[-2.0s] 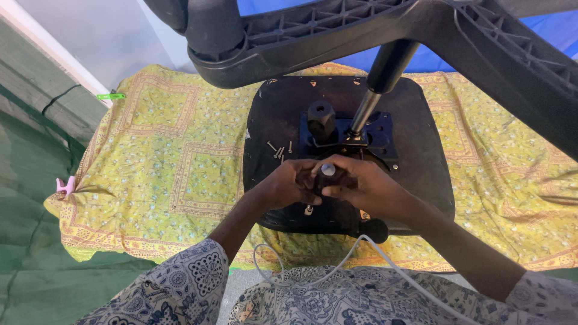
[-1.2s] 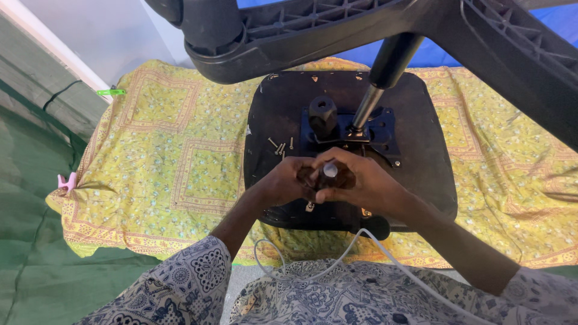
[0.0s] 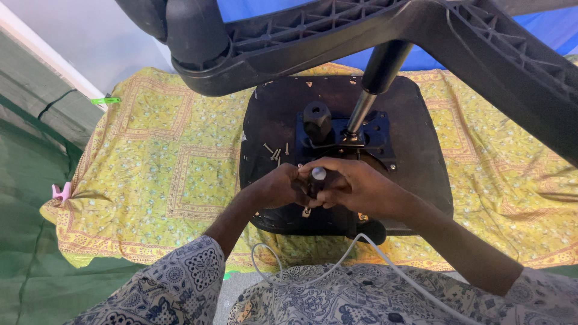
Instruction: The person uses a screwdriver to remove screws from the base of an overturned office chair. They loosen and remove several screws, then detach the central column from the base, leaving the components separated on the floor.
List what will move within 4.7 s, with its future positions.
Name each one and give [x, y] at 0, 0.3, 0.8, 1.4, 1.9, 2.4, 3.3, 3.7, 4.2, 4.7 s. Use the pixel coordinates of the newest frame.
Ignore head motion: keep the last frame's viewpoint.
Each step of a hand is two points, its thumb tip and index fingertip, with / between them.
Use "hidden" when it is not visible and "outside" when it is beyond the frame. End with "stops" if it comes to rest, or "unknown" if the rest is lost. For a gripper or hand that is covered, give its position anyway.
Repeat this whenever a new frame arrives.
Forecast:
left hand: [314, 205]/[315, 194] [319, 202]/[322, 187] [315, 205]/[317, 190] [314, 207]/[313, 195] [321, 208]/[323, 186] [316, 205]/[326, 172] [317, 203]/[325, 184] [318, 206]/[324, 189] [320, 208]/[326, 188] [320, 207]/[321, 190]
right hand: [321, 198]/[305, 172] [316, 195]/[318, 172] [312, 199]/[309, 169] [316, 205]/[322, 180] [317, 206]/[323, 182] [316, 197]/[310, 172] [320, 194]/[311, 177] [318, 204]/[308, 175] [318, 204]/[315, 179] [319, 201]/[323, 177]

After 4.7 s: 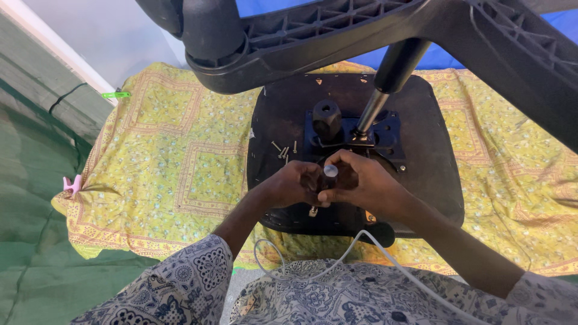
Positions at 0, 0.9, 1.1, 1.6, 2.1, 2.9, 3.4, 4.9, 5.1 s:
left hand: [324, 204]/[325, 187] [322, 207]/[324, 190] [319, 203]/[318, 191] [319, 204]/[315, 194] [318, 205]/[317, 194] [315, 209]/[318, 197] [320, 209]/[321, 195] [321, 205]/[325, 187] [320, 205]/[326, 187]
right hand: [323, 197]/[329, 174] [322, 202]/[322, 180] [322, 199]/[311, 177] [323, 200]/[310, 177] [322, 201]/[310, 178] [323, 202]/[318, 179] [318, 203]/[318, 182] [323, 196]/[321, 172] [319, 199]/[319, 176]

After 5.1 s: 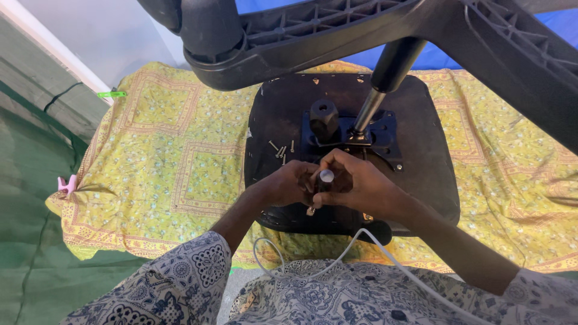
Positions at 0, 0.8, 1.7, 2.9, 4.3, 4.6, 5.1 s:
right hand: [318, 199]/[318, 176] [321, 204]/[314, 188] [320, 205]/[321, 182] [323, 202]/[310, 180] [321, 193]/[317, 172] [320, 195]/[325, 172] [318, 194]/[315, 169]

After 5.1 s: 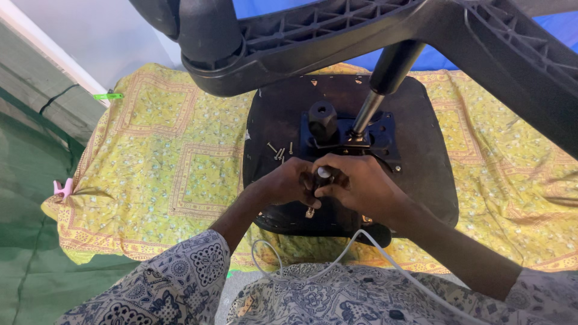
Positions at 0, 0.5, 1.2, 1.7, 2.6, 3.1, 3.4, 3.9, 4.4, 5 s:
black and red screwdriver with silver cap: [320, 181] [318, 188] [315, 192] [325, 183] [326, 193] [325, 197] [342, 200] [349, 192] stops
small silver screw: hidden hidden hidden [309, 210] [305, 209] [307, 210] [292, 198] [267, 181] [258, 201] [258, 207]
left hand: [318, 205]/[321, 189] [315, 207]/[321, 190] [299, 204]/[314, 193] [292, 213]/[303, 201] [303, 213]/[305, 205] [305, 213]/[307, 205] [288, 193]/[285, 184] [263, 184]/[258, 181] [253, 203]/[254, 197] [252, 211]/[255, 202]
right hand: [318, 194]/[315, 169] [311, 206]/[324, 181] [314, 203]/[312, 180] [315, 188]/[339, 178] [331, 204]/[328, 193] [324, 208]/[330, 199] [343, 203]/[351, 192] [358, 205]/[366, 210] [355, 205]/[364, 207] [355, 209]/[364, 213]

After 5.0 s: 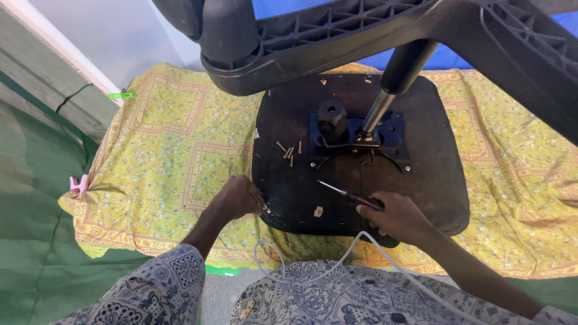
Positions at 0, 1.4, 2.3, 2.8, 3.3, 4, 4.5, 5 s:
black and red screwdriver with silver cap: [352, 197] [317, 177] [283, 176] [276, 174] [272, 174] [255, 168] [261, 175] [259, 174]
left hand: [258, 211]/[262, 202] [271, 210]/[270, 202] [270, 210]/[267, 198] [268, 209]/[263, 198] [269, 209]/[264, 198] [261, 194]/[267, 180] [265, 195]/[270, 179] [268, 200]/[277, 180]
right hand: [360, 211]/[370, 215] [318, 188]/[318, 167] [280, 185]/[285, 171] [271, 184]/[278, 169] [267, 186]/[261, 161] [246, 183]/[255, 158] [263, 182]/[244, 163] [260, 183]/[241, 154]

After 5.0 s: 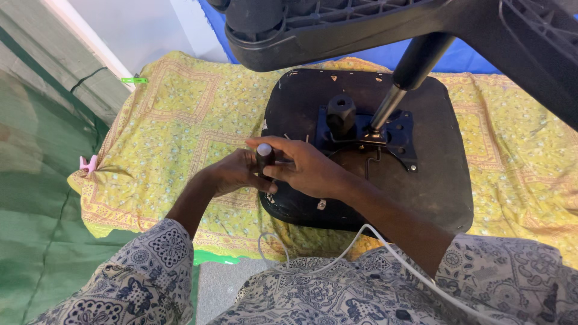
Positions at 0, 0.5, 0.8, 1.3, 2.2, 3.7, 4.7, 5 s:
left hand: [274, 191]/[284, 172] [268, 191]/[272, 177] [265, 184]/[269, 175] [265, 184]/[273, 170] [268, 186]/[276, 170] [266, 184]/[276, 161] [262, 182]/[276, 157] [268, 182]/[279, 156]
right hand: [267, 172]/[249, 142] [264, 172]/[254, 150] [265, 166]/[254, 141] [258, 173]/[256, 149] [260, 172]/[260, 149] [259, 165]/[250, 145] [265, 162]/[252, 136] [260, 166]/[261, 142]

